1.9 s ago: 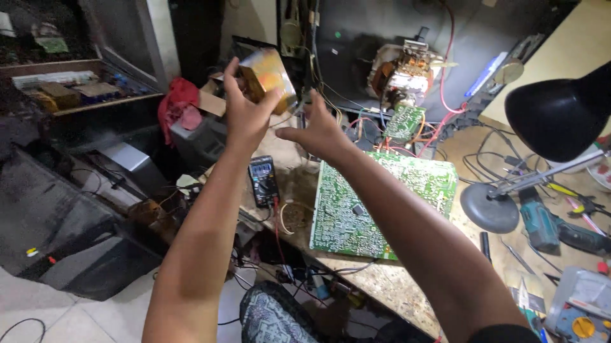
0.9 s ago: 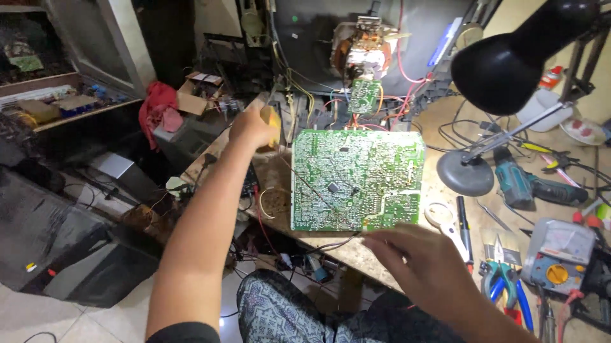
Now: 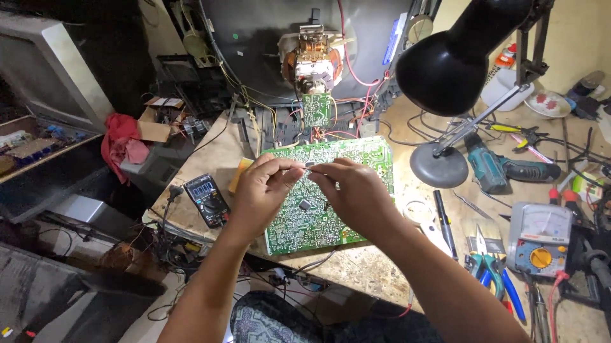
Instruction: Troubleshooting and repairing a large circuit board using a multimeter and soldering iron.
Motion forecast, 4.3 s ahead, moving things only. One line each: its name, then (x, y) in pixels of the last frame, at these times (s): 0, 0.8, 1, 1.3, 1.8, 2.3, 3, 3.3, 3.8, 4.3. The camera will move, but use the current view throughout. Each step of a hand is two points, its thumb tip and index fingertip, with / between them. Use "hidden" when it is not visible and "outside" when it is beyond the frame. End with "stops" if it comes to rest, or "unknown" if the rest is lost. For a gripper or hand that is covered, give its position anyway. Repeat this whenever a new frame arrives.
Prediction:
red multimeter probe: (313, 171) (367, 149) (368, 141) (367, 137) (364, 137) (346, 113) stops
black multimeter probe: (290, 171) (300, 145) (305, 140) (306, 133) (320, 126) (308, 125) stops
left hand: (300, 170)/(303, 166) (310, 150)/(311, 147) (312, 150)/(315, 144) (305, 140)/(308, 131) (314, 124)/(316, 122) (315, 114)/(313, 113) stops
right hand: (312, 175)/(311, 172) (368, 156)/(361, 146) (364, 146)/(364, 131) (370, 141)/(364, 139) (365, 138)/(360, 138) (342, 118)/(340, 119) (341, 115)/(338, 118) stops

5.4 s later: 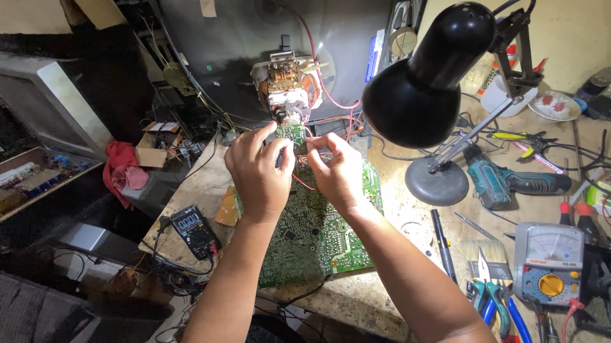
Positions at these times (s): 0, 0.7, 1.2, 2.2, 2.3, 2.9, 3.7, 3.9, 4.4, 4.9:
red multimeter probe: (314, 139) (315, 139) (315, 139) (153, 128) (168, 130) hidden hidden hidden hidden hidden
black multimeter probe: (280, 158) (280, 158) (280, 158) (135, 133) (150, 133) hidden hidden hidden hidden hidden
black and yellow desoldering pump: (443, 244) (443, 244) (443, 244) (443, 244) (443, 244) (443, 244) (449, 229) (472, 224) (306, 284) (213, 306)
soldering iron: hidden hidden hidden hidden hidden outside outside outside (543, 298) (470, 249)
left hand: (288, 145)/(285, 145) (288, 146)/(285, 145) (288, 146)/(285, 145) (151, 127)/(161, 124) (161, 127)/(170, 131) (187, 177)/(186, 179) (447, 225)/(448, 219) (482, 224)/(468, 204) (312, 289)/(319, 269) (209, 301)/(224, 304)
right hand: (312, 145)/(308, 148) (312, 146)/(308, 147) (313, 147)/(308, 148) (227, 196)/(229, 174) (247, 234)/(248, 221) (496, 332)/(499, 318) outside outside (556, 333)/(570, 316) (503, 271)/(489, 261)

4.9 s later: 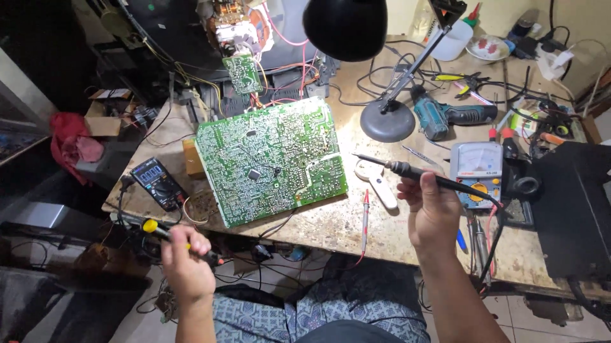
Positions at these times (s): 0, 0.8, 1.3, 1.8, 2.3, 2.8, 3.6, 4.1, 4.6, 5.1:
black and yellow desoldering pump: (181, 242) (160, 230) (136, 193) (173, 108) (185, 89) (195, 91) (207, 89) (171, 115) (42, 116) (160, 93)
soldering iron: (409, 171) (340, 110) (321, 99) (320, 102) stops
left hand: (175, 234)/(191, 237) (156, 222)/(172, 228) (120, 193)/(131, 181) (173, 102)/(160, 87) (191, 80)/(173, 67) (203, 81)/(187, 69) (218, 82)/(205, 70) (193, 98)/(195, 97) (45, 113)/(55, 112) (168, 77)/(154, 66)
right hand: (428, 176)/(420, 173) (344, 115)/(347, 104) (327, 87)/(313, 92) (324, 88)/(316, 97) (320, 89)/(311, 97) (319, 88)/(312, 97) (319, 88)/(309, 96) (329, 89)/(317, 96) (323, 88)/(305, 95) (324, 88)/(305, 96)

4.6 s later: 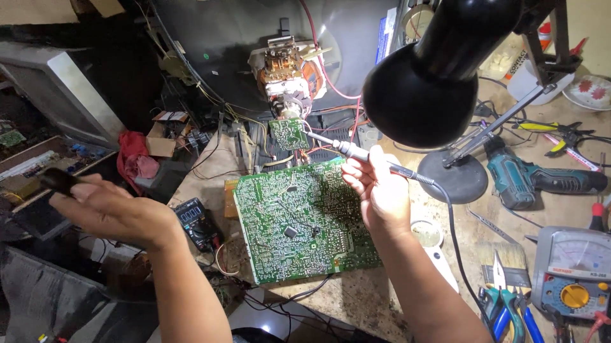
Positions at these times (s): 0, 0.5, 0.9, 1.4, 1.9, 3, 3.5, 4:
black and yellow desoldering pump: (81, 189) (191, 177) (228, 160) (229, 156) (232, 152) (200, 190) (219, 199) (226, 177)
left hand: (79, 193)/(93, 184) (199, 167)/(184, 158) (238, 158)/(222, 144) (242, 152)/(227, 139) (248, 147)/(233, 136) (173, 209)/(227, 196) (212, 187)/(223, 182) (230, 174)/(207, 162)
right hand: (376, 152)/(355, 155) (378, 151)/(354, 155) (378, 151)/(368, 161) (376, 150)/(366, 160) (375, 151)/(366, 160) (381, 151)/(369, 159) (377, 151)/(355, 156) (377, 151)/(367, 161)

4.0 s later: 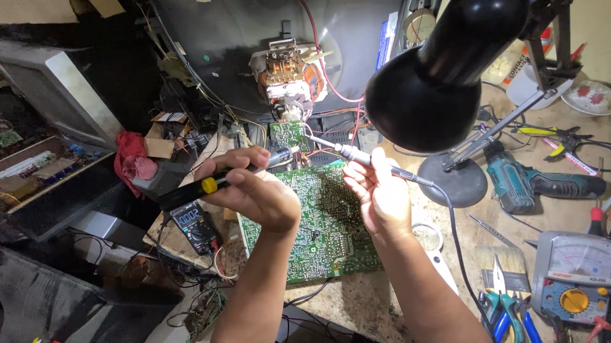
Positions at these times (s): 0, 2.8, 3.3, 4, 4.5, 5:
black and yellow desoldering pump: (227, 178) hidden hidden outside outside outside
soldering iron: (368, 159) outside stops
small blue electronic component: hidden hidden hidden hidden (370, 186) (397, 301)
right hand: (378, 153)/(368, 163) (354, 155)/(350, 155) (307, 123)/(305, 132) (312, 120)/(316, 128) (381, 176)/(375, 192) (398, 306)/(395, 296)

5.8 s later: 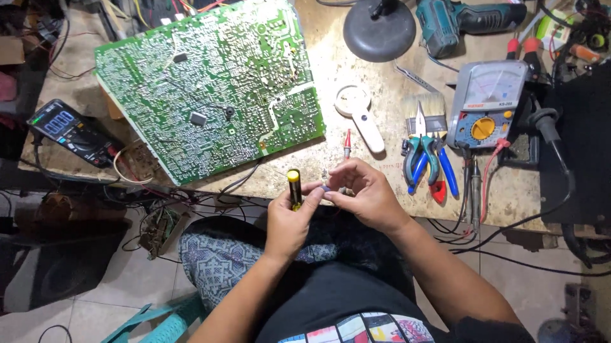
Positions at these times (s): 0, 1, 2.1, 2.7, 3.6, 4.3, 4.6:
small blue electronic component: (326, 189) (324, 182) (321, 179) (321, 179) (320, 179) (321, 180) (332, 168)
left hand: (324, 188)/(319, 179) (320, 186)/(321, 184) (315, 182)/(314, 175) (316, 182)/(312, 173) (314, 180)/(312, 172) (314, 183)/(311, 175) (308, 178)/(306, 172)
right hand: (325, 198)/(330, 170) (326, 186)/(329, 171) (328, 180)/(327, 171) (325, 184)/(327, 172) (327, 181)/(326, 168) (324, 182)/(323, 169) (331, 170)/(328, 164)

